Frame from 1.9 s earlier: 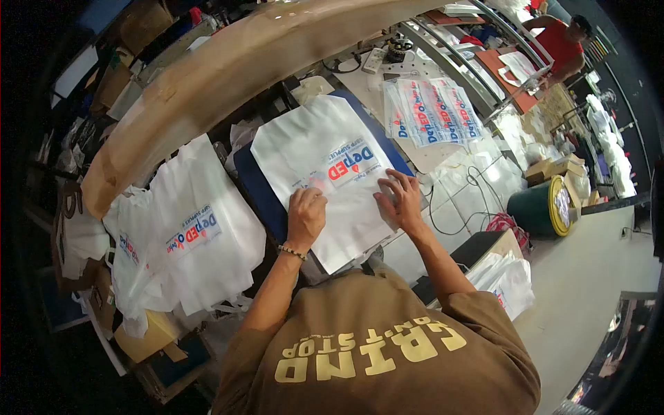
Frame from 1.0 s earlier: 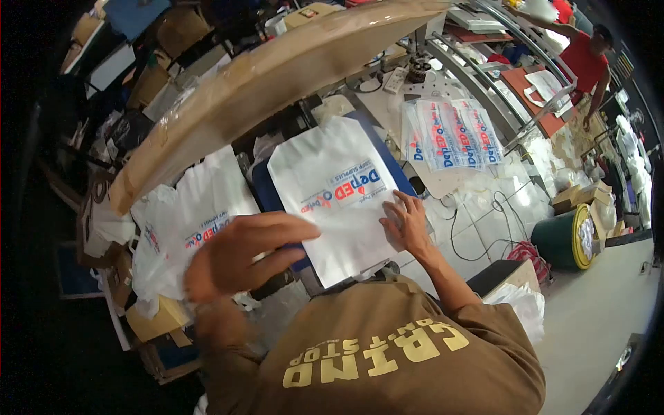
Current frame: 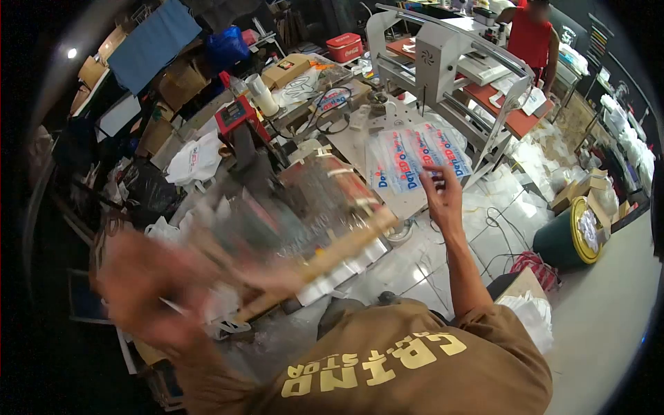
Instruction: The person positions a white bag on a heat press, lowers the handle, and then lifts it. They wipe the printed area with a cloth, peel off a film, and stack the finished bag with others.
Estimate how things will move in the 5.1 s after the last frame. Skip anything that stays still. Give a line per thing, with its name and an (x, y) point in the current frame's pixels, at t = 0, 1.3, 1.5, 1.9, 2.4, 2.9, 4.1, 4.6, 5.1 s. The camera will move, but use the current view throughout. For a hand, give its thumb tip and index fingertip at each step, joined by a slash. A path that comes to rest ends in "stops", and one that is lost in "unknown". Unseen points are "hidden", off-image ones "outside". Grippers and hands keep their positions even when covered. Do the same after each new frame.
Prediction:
heat press upper platen with lever handle: (296, 218) (312, 225) (313, 224) (309, 231) (308, 227) (300, 231) (329, 178) stops
black power plug with cord: hidden hidden hidden hidden hidden hidden hidden (346, 115) (360, 109)
left hand: (205, 282)/(178, 246) (284, 217)/(268, 217) (284, 216)/(275, 217) (284, 212)/(274, 215) (276, 216)/(272, 219) (277, 243)/(258, 231) (354, 133)/(354, 130) (345, 120)/(338, 117) (358, 114)/(354, 114)
right hand: (420, 175)/(424, 167) (305, 302)/(324, 294) (306, 305)/(326, 296) (305, 305)/(322, 296) (309, 304)/(325, 296) (306, 302)/(324, 292) (429, 214)/(433, 214) (453, 226)/(457, 227) (441, 219)/(443, 220)

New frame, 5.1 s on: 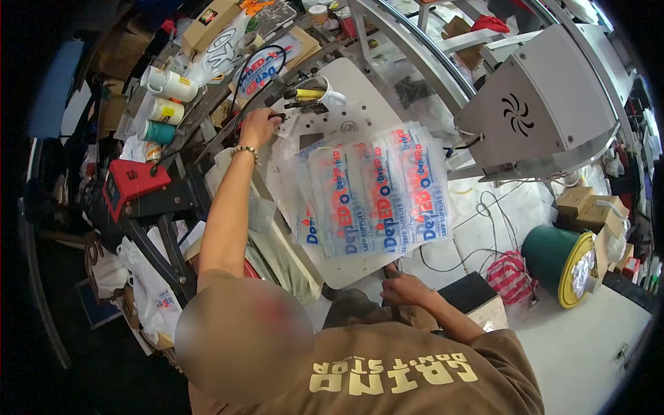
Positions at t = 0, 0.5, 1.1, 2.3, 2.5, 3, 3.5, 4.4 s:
heat press upper platen with lever handle: (223, 287) (223, 287) (223, 287) (222, 323) (225, 317) (219, 326) (217, 322) (220, 314)
black power plug with cord: (276, 116) (289, 105) (271, 135) hidden hidden hidden hidden hidden
left hand: (279, 116)/(275, 112) (286, 108)/(279, 106) (211, 208)/(207, 192) (193, 319)/(191, 309) (196, 307)/(192, 294) (193, 323)/(188, 307) (194, 323)/(190, 309) (196, 314)/(192, 300)
right hand: (384, 294)/(389, 289) (380, 301)/(386, 298) (333, 343)/(337, 335) (258, 389)/(250, 382) (259, 388)/(251, 380) (250, 389)/(250, 383) (252, 387)/(251, 381) (257, 386)/(247, 379)

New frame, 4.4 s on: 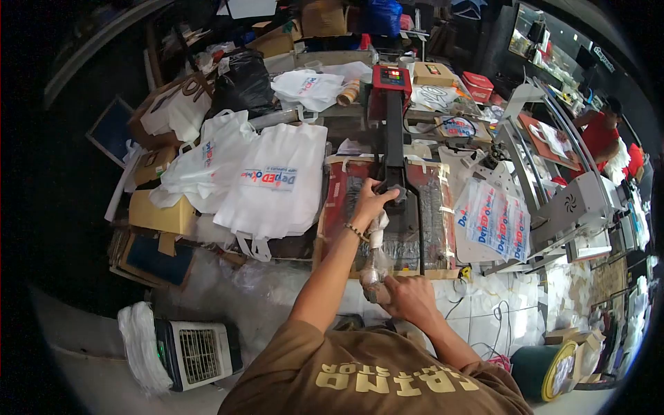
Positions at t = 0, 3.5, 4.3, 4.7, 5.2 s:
heat press upper platen with lever handle: (388, 215) (406, 98) stops
crumpled white cloth: hidden hidden (349, 197) (356, 197) (422, 196)
left hand: (397, 188)/(383, 183) (350, 153)/(356, 150) (346, 204)/(357, 180) (354, 196)/(357, 192) (418, 202)/(424, 199)
right hand: (384, 298)/(389, 279) (384, 245)/(396, 221) (369, 186)/(362, 186) (374, 196)/(376, 189) (421, 230)/(433, 217)

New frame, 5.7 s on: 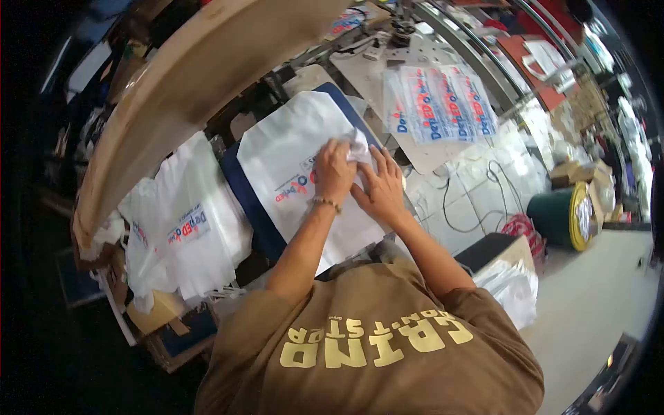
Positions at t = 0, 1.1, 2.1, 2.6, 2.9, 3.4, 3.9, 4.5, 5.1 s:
crumpled white cloth: (355, 147) (278, 183) (293, 174) (335, 167) (354, 163) (300, 152) (301, 178) (359, 183) (373, 195)
left hand: (340, 154)/(336, 147) (286, 184)/(279, 176) (291, 180)/(283, 174) (332, 176)/(326, 163) (347, 173)/(340, 161) (313, 157)/(306, 149) (314, 180)/(306, 171) (352, 188)/(337, 170) (338, 144)/(342, 130)
right hand: (352, 182)/(356, 160) (352, 184)/(355, 158) (353, 183)/(358, 154) (359, 189)/(363, 148) (359, 188)/(364, 145) (358, 190)/(364, 147) (359, 188)/(371, 143) (356, 202)/(360, 157) (367, 178)/(372, 161)

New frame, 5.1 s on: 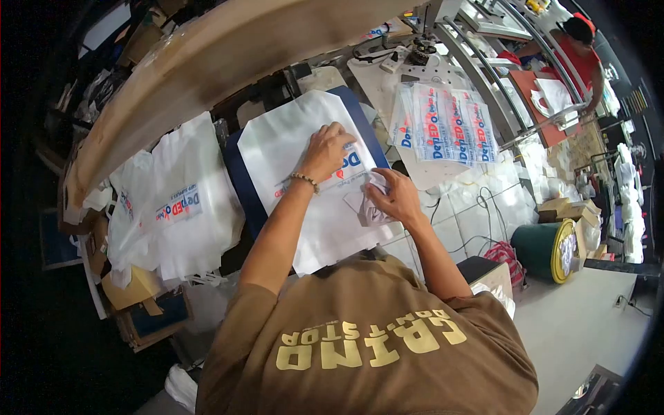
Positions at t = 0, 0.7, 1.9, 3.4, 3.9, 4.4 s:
crumpled white cloth: (372, 202) (378, 201) (342, 155) (335, 178) (324, 170) (316, 165)
left hand: (346, 148)/(352, 135) (340, 170)/(343, 167) (343, 154)/(343, 147) (336, 162)/(333, 157) (323, 163)/(321, 156) (321, 160)/(319, 155)
right hand: (370, 185)/(376, 170) (374, 189)/(377, 171) (358, 168)/(357, 142) (353, 172)/(359, 135) (354, 171)/(352, 142) (354, 170)/(354, 140)

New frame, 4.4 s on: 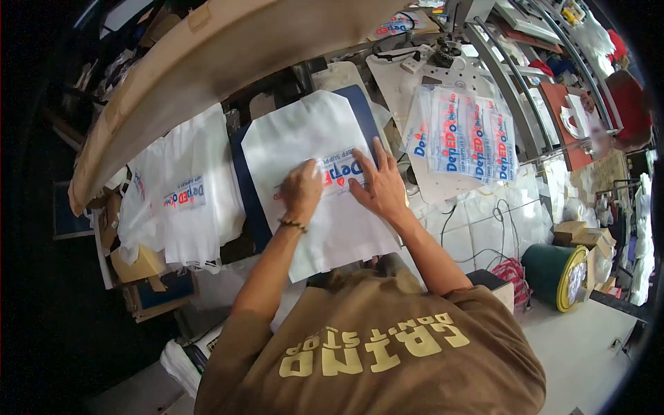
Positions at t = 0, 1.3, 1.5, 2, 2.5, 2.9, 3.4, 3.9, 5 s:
crumpled white cloth: (317, 169) (320, 172) (322, 186) (365, 185) (359, 191) (279, 218) (361, 255) (389, 240) (396, 236)
clear logo transfer film: (327, 175) (327, 175) (327, 175) (327, 175) (327, 175) (327, 175) (327, 175) (327, 175) (329, 192)
left hand: (323, 165)/(321, 159) (320, 166)/(318, 159) (321, 173)/(319, 167) (361, 185)/(363, 178) (360, 190)/(362, 182) (280, 209)/(280, 205) (278, 194)/(262, 181) (280, 194)/(262, 178) (333, 231)/(334, 230)
right hand: (355, 179)/(357, 148) (364, 197)/(358, 153) (364, 196)/(359, 152) (365, 199)/(360, 152) (365, 197)/(362, 151) (364, 200)/(359, 153) (357, 244)/(355, 232) (379, 220)/(393, 202) (388, 218)/(396, 202)

